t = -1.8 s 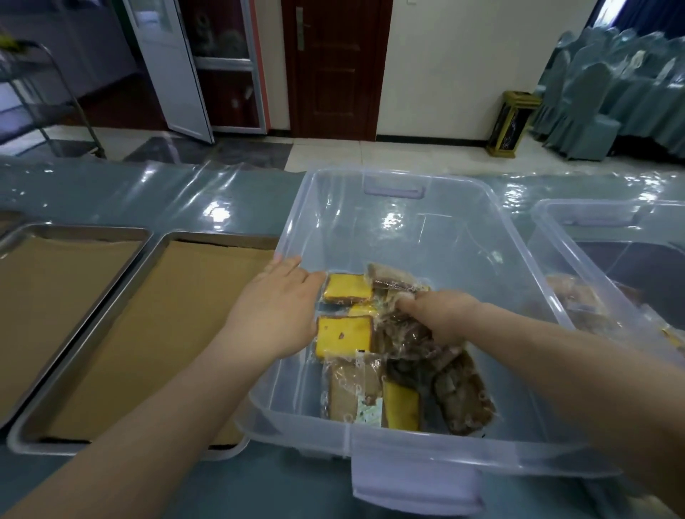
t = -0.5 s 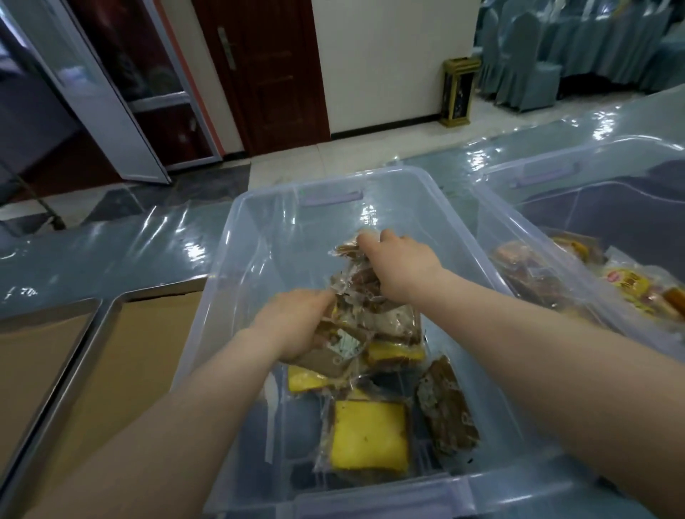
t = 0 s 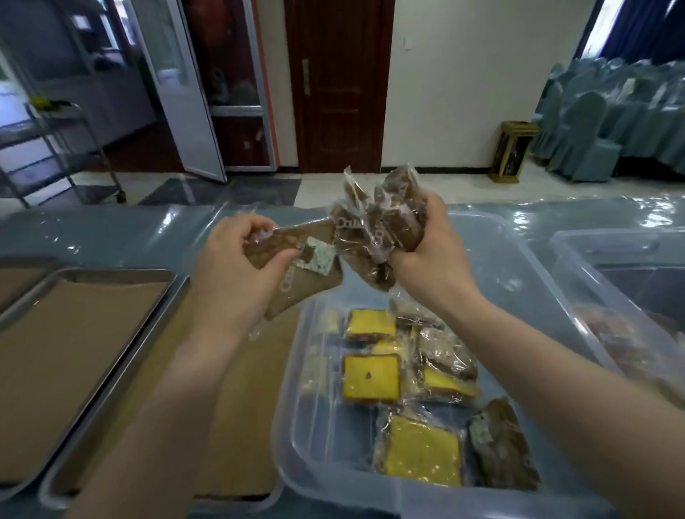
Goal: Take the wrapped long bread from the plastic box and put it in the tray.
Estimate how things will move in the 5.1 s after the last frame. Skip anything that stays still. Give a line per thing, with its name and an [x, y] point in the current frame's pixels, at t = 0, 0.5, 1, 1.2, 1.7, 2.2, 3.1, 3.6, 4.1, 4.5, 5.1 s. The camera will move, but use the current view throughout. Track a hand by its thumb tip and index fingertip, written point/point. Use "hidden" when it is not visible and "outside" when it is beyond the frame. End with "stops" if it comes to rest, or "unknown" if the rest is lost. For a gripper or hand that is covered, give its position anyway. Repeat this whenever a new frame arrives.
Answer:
wrapped long brown bread: [298, 262] [54, 363] [133, 431] [115, 433] [114, 449] stops
bunch of wrapped long brown breads: [380, 227] [94, 337] [180, 413] [154, 423] [176, 424] stops
bunch of wrapped long brown breads: [501, 446] [501, 446] [501, 446] [501, 446] [501, 446] [501, 446] [420, 309] [423, 335] [426, 338] [412, 297] [176, 306]
left hand: [296, 249]/[277, 228] [91, 333]/[63, 326] [117, 426]/[132, 412] [105, 424]/[115, 384] [92, 309]/[94, 249] [251, 290]/[256, 232] [354, 321]/[352, 283] [344, 318]/[348, 296] [345, 323]/[348, 304] [344, 310]/[352, 284] [120, 318]/[130, 285]
right hand: [380, 244]/[398, 190] [136, 346]/[146, 281] [177, 467]/[212, 382] [142, 440]/[200, 367] [113, 312]/[129, 274] [357, 293]/[353, 268] [424, 307]/[410, 271] [414, 378]/[389, 309] [411, 319]/[398, 311] [414, 281]/[415, 281] [191, 279]/[180, 275]

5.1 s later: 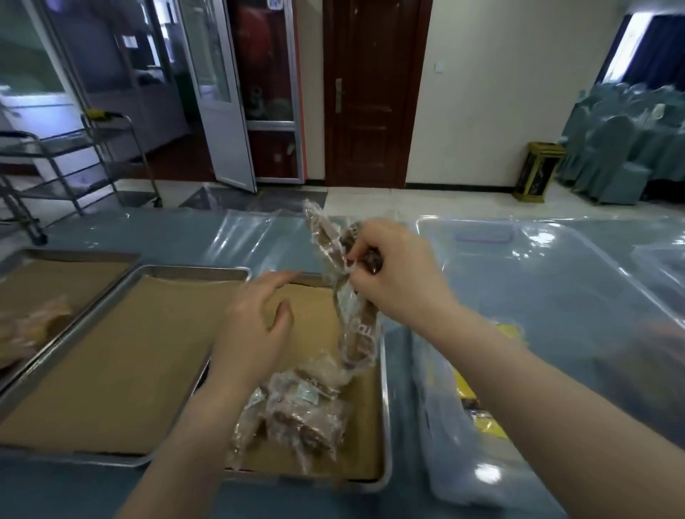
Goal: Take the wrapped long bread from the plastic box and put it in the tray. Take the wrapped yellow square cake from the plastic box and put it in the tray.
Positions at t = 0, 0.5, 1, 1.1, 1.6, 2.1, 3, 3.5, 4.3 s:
bunch of wrapped long brown breads: [348, 289] [296, 371] [269, 384] [285, 397] stops
wrapped yellow square cake: [528, 378] [528, 378] [528, 378] [528, 378] [528, 378] [528, 378] [504, 291] [489, 320] [490, 318]
wrapped yellow square cake: [508, 334] [508, 334] [508, 334] [508, 334] [508, 334] [508, 334] [508, 334] [488, 332] [485, 330]
left hand: [285, 299]/[300, 270] [214, 350]/[225, 319] [206, 358]/[215, 319] [218, 347]/[226, 305] [316, 300]/[332, 256] [467, 291]/[461, 252] [462, 304]/[451, 261] [453, 306]/[447, 265] [456, 397]/[467, 341]
right hand: [357, 266]/[355, 262] [293, 341]/[288, 341] [244, 375]/[247, 343] [245, 358]/[252, 326] [393, 300]/[390, 273] [518, 302]/[507, 287] [503, 292]/[504, 285] [495, 350]/[492, 323] [503, 335]/[490, 317]

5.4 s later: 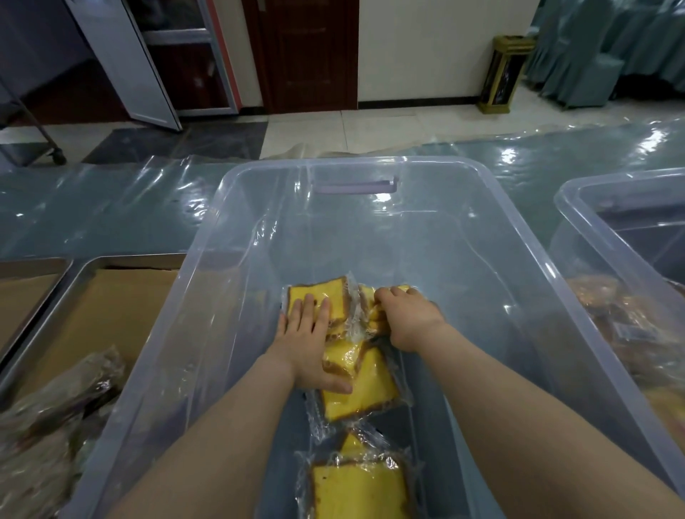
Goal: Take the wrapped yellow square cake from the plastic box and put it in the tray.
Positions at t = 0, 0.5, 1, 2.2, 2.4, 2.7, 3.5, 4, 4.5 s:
wrapped yellow square cake: [334, 348] [336, 325] [351, 235] outside outside outside outside stops
wrapped yellow square cake: [319, 301] [328, 296] [350, 218] outside outside outside hidden hidden hidden
wrapped yellow square cake: [342, 353] [344, 335] [353, 245] outside outside outside hidden hidden hidden
wrapped yellow square cake: [380, 304] [382, 303] [389, 225] outside outside outside outside stops
wrapped yellow square cake: [377, 317] [378, 315] [386, 239] outside outside outside hidden hidden hidden
left hand: [350, 385]/[324, 297] [326, 331]/[338, 289] [308, 240]/[336, 207] outside outside outside outside outside outside
right hand: [395, 328]/[379, 297] [393, 324]/[380, 298] [399, 241]/[405, 231] outside outside outside outside outside [274, 443]/[271, 388]

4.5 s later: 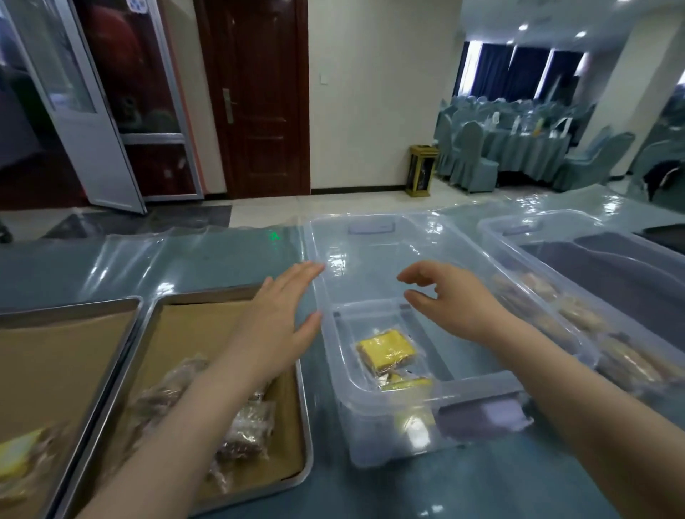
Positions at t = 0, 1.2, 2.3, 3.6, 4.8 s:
wrapped yellow square cake: [410, 396] [398, 392] [409, 280] outside outside
wrapped yellow square cake: [386, 350] [381, 348] [344, 284] outside [66, 465]
wrapped yellow square cake: hidden [367, 418] [368, 289] outside [45, 484]
left hand: [326, 309]/[329, 257] [355, 330]/[338, 279] [394, 297]/[350, 255] outside outside
right hand: [404, 292]/[395, 278] [395, 400]/[373, 367] [406, 285]/[396, 256] outside outside

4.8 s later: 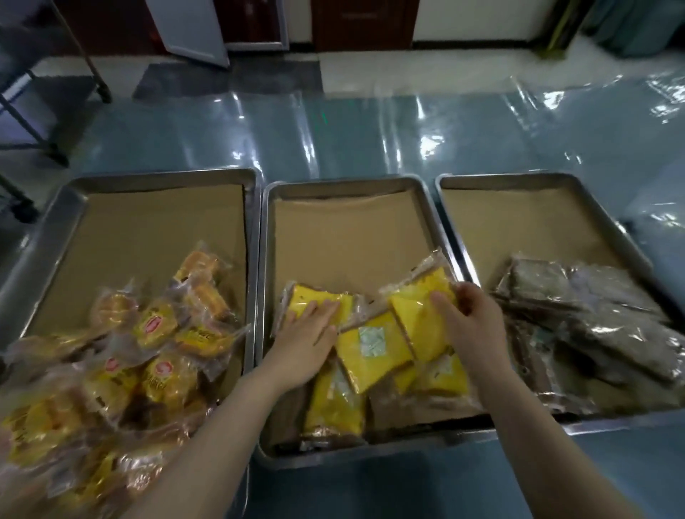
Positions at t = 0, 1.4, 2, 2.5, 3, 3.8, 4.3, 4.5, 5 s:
wrapped yellow square cake: [318, 307] [314, 212] stops
wrapped yellow square cake: hidden [319, 327] [331, 331] [332, 306] [320, 257] stops
wrapped yellow square cake: [425, 310] [381, 207] stops
wrapped yellow square cake: [372, 348] [372, 348] [353, 299] [391, 253] [388, 256] [395, 254] stops
wrapped yellow square cake: [335, 405] [335, 405] [335, 405] [335, 405] [335, 405] [335, 405] [331, 369] [329, 359] [307, 307]
wrapped yellow square cake: [407, 375] [407, 375] [407, 375] [407, 375] [407, 375] [407, 375] [392, 329] [393, 326] [412, 280]
left hand: [336, 321]/[340, 296] [342, 226]/[335, 193] [313, 316]/[321, 292] [334, 305]/[314, 268] [325, 257]/[306, 227] [319, 360]/[317, 317] [357, 427]/[341, 351] [334, 396]/[335, 341] [269, 301]/[281, 301]
right hand: [432, 292]/[435, 299] [354, 241]/[359, 202] [362, 283]/[370, 275] [397, 265]/[392, 245] [381, 268]/[378, 236] [406, 292]/[399, 272] [396, 382]/[398, 328] [400, 369]/[400, 328] [429, 282]/[426, 271]

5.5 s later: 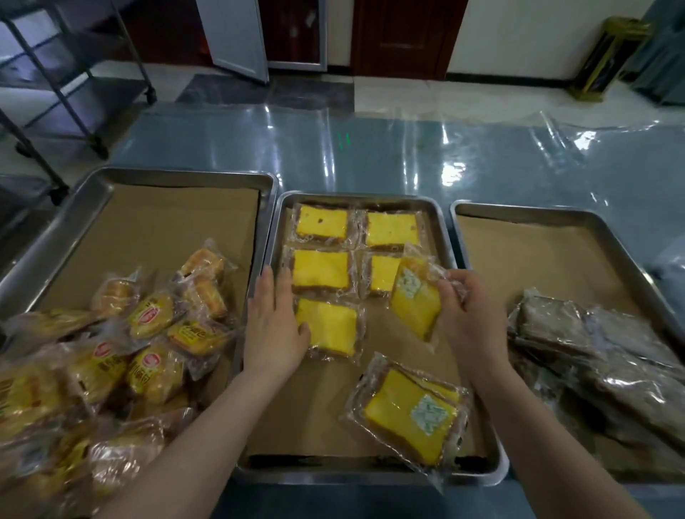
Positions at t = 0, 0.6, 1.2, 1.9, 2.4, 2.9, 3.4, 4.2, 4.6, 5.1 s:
wrapped yellow square cake: [387, 274] [387, 274] [387, 274] [387, 274] [387, 274] [387, 274] [387, 274] [387, 274] [398, 264] [399, 260]
wrapped yellow square cake: [416, 296] [408, 325] [414, 322] [414, 322] [414, 322] [414, 322] [414, 322] [412, 320] [402, 318] [406, 318]
wrapped yellow square cake: [411, 414] [411, 414] [404, 415] [322, 376] [317, 408] [313, 401] [315, 403] [323, 421] stops
wrapped yellow square cake: [442, 392] [442, 392] [442, 392] [442, 392] [407, 409] [412, 412] [427, 396] [414, 399] stops
left hand: [304, 318]/[283, 265] [337, 341]/[326, 301] [357, 376]/[351, 369] [286, 383]/[291, 371] [313, 432]/[339, 376] [332, 433]/[335, 378] [330, 430]/[337, 380] [363, 361]/[353, 314] [360, 334]/[341, 290] [354, 307]/[334, 266]
right hand: [442, 278]/[439, 273] [381, 344]/[383, 311] [424, 387]/[425, 368] [367, 401]/[353, 393] [410, 422]/[406, 386] [438, 400]/[412, 363] [422, 424]/[424, 418] [377, 339]/[390, 297] [370, 298]/[385, 266] [367, 272]/[372, 246]

